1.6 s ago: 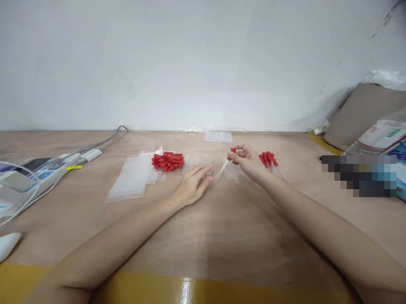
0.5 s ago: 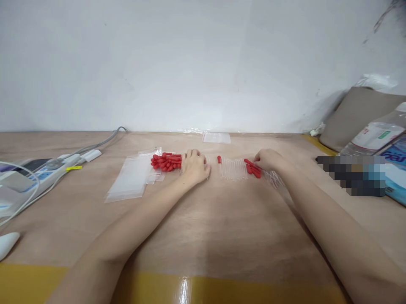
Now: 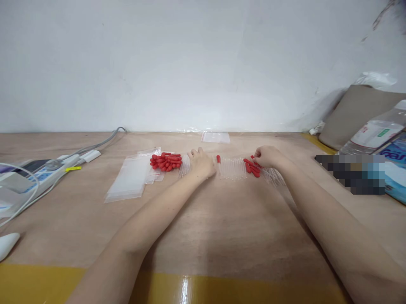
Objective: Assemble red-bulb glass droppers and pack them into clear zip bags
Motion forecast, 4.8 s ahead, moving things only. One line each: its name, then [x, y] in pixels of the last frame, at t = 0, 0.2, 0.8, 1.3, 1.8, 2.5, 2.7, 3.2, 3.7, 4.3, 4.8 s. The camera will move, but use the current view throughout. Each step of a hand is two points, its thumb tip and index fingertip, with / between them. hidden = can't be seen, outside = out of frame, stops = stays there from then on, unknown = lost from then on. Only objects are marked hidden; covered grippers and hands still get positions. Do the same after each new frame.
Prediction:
red rubber bulb: [254, 157] [256, 151] [220, 174] [218, 177] [221, 181] [220, 182] [225, 173] [237, 151] [222, 156] [207, 160] [207, 160]
clear glass dropper tube: hidden hidden [202, 172] [205, 177] [208, 181] [208, 183] [212, 178] [229, 164] [208, 167] [211, 170] [211, 170]
left hand: [213, 163]/[206, 162] [216, 159]/[210, 161] [201, 176]/[202, 175] [204, 180]/[207, 179] [208, 182]/[211, 182] [211, 184]/[214, 183] [209, 181]/[213, 175] [218, 165]/[211, 165] [193, 172]/[192, 174] [195, 175]/[196, 177] [195, 175]/[197, 177]
right hand: [257, 161]/[256, 162] [257, 154]/[257, 157] [221, 177]/[215, 174] [219, 180]/[214, 178] [220, 183]/[217, 185] [217, 185]/[214, 185] [221, 175]/[220, 171] [233, 144]/[236, 148] [209, 154]/[215, 156] [254, 166]/[258, 168] [248, 169]/[254, 173]

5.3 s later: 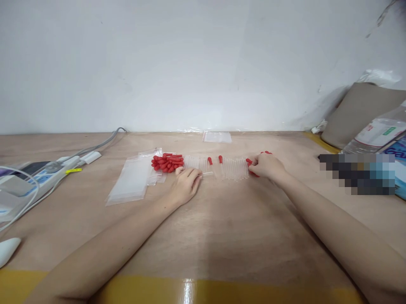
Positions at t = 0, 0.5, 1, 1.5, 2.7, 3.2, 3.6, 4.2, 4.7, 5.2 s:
red rubber bulb: [254, 163] [227, 164] [219, 176] [223, 179] [230, 153] [216, 160] stops
clear glass dropper tube: [204, 173] [205, 173] [207, 176] [210, 179] [214, 166] [219, 170] stops
red rubber bulb: hidden hidden hidden hidden hidden hidden hidden [257, 173] [240, 153] [226, 181]
left hand: [199, 176]/[202, 177] [200, 176]/[202, 178] [201, 178]/[204, 178] [198, 182]/[210, 181] [204, 174]/[207, 169] [202, 175]/[201, 174] [208, 165]/[205, 165] [212, 163]/[206, 163] [201, 181]/[199, 182] [211, 184]/[210, 185]
right hand: [253, 169]/[254, 171] [232, 167]/[230, 163] [221, 179]/[216, 177] [221, 181]/[218, 181] [225, 150]/[227, 149] [215, 154]/[217, 153] unknown

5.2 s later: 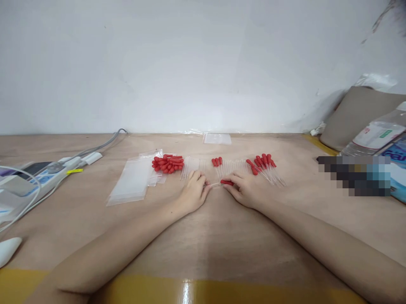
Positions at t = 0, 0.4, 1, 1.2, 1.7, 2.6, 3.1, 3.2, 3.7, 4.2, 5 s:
red rubber bulb: [226, 182] [225, 183] [227, 187] [227, 187] [226, 183] [222, 187] [226, 182] [227, 178] [212, 156] [210, 162] [210, 162]
clear glass dropper tube: [213, 185] [212, 184] [214, 187] [215, 188] [215, 183] [214, 185] [212, 183] [214, 181] [214, 171] stops
left hand: [211, 184]/[210, 186] [210, 184]/[209, 186] [210, 188]/[209, 191] [211, 187]/[209, 192] [214, 185]/[215, 181] [216, 189]/[218, 187] [212, 186]/[215, 183] [211, 184]/[215, 179] [203, 175]/[200, 173] [205, 176]/[201, 174] [209, 167]/[203, 165]
right hand: [226, 184]/[222, 183] [226, 185]/[221, 184] [227, 188]/[223, 189] [226, 189]/[223, 189] [225, 184]/[224, 183] [220, 190]/[214, 187] [226, 187]/[219, 183] [228, 180]/[221, 173] [213, 158]/[212, 156] [246, 165]/[245, 165] [243, 159]/[247, 162]

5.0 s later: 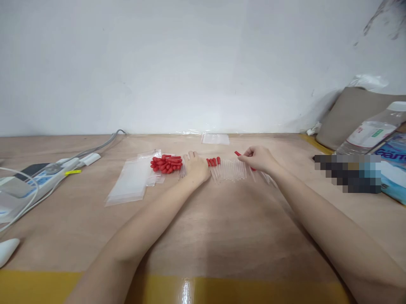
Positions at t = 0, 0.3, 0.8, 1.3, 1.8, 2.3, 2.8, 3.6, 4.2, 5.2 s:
red rubber bulb: [239, 155] [229, 167] [224, 173] [224, 175] [225, 179] [222, 181] [224, 177] [219, 183] [222, 184] [219, 157]
clear glass dropper tube: hidden hidden [211, 175] [211, 176] [213, 180] [211, 181] [210, 180] [209, 184] [210, 185] [215, 171]
left hand: [207, 167]/[201, 165] [204, 160]/[195, 161] [201, 177]/[206, 175] [203, 179]/[209, 176] [203, 181]/[212, 180] [206, 183]/[214, 181] [208, 182]/[211, 181] [207, 183]/[207, 191] [209, 185]/[209, 188] [202, 174]/[203, 172]
right hand: [240, 158]/[245, 162] [228, 170]/[227, 163] [226, 177]/[221, 175] [223, 179]/[219, 176] [223, 182]/[220, 183] [219, 184]/[217, 183] [222, 180]/[220, 180] [228, 184]/[222, 187] [217, 187]/[213, 185] [217, 154]/[217, 157]

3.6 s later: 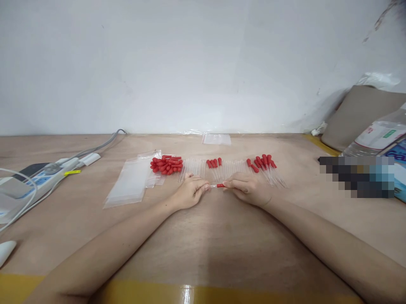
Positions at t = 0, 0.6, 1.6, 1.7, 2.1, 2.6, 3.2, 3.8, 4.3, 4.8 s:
red rubber bulb: [221, 186] [223, 187] [221, 159] stops
clear glass dropper tube: [211, 187] [212, 188] [217, 172] [217, 173] [217, 173] hidden hidden hidden hidden hidden
red rubber bulb: hidden hidden hidden hidden hidden [256, 161] [232, 160] [221, 181] [223, 182] [224, 188]
clear glass dropper tube: hidden hidden hidden hidden hidden hidden [202, 159] [209, 179] [211, 182] [211, 187]
left hand: [208, 185]/[208, 193] [210, 188]/[211, 190] [203, 176]/[204, 174] [203, 177]/[203, 176] [201, 176]/[199, 175] [210, 166]/[205, 165] [200, 162]/[198, 162] [204, 181]/[207, 180] [206, 185]/[211, 183] [206, 187]/[215, 186]
right hand: [230, 186]/[224, 189] [218, 190]/[215, 187] [218, 155]/[219, 158] [214, 158]/[215, 161] [240, 147]/[240, 149] [255, 170]/[259, 172] [232, 163]/[231, 156] [222, 182]/[216, 180] [221, 184]/[217, 183] [220, 190]/[219, 190]

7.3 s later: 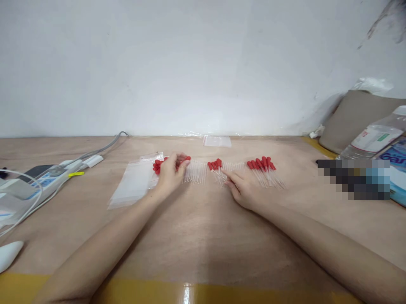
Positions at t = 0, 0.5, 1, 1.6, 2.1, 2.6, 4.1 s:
red rubber bulb: [185, 158] [204, 182] [206, 182] [209, 190] [209, 191] [240, 155] [254, 159]
clear glass dropper tube: [226, 173] [219, 181] [219, 184] [220, 189] [219, 192] [250, 161] hidden
left hand: [188, 161]/[187, 157] [209, 184]/[206, 183] [211, 185]/[213, 181] [212, 192]/[214, 190] [212, 193]/[214, 192] [193, 170]/[190, 161] [179, 164]/[179, 167]
right hand: [228, 181]/[221, 174] [227, 184]/[222, 184] [225, 186]/[220, 186] [228, 188]/[222, 189] [222, 191]/[220, 194] [249, 161]/[249, 168] [237, 168]/[242, 172]

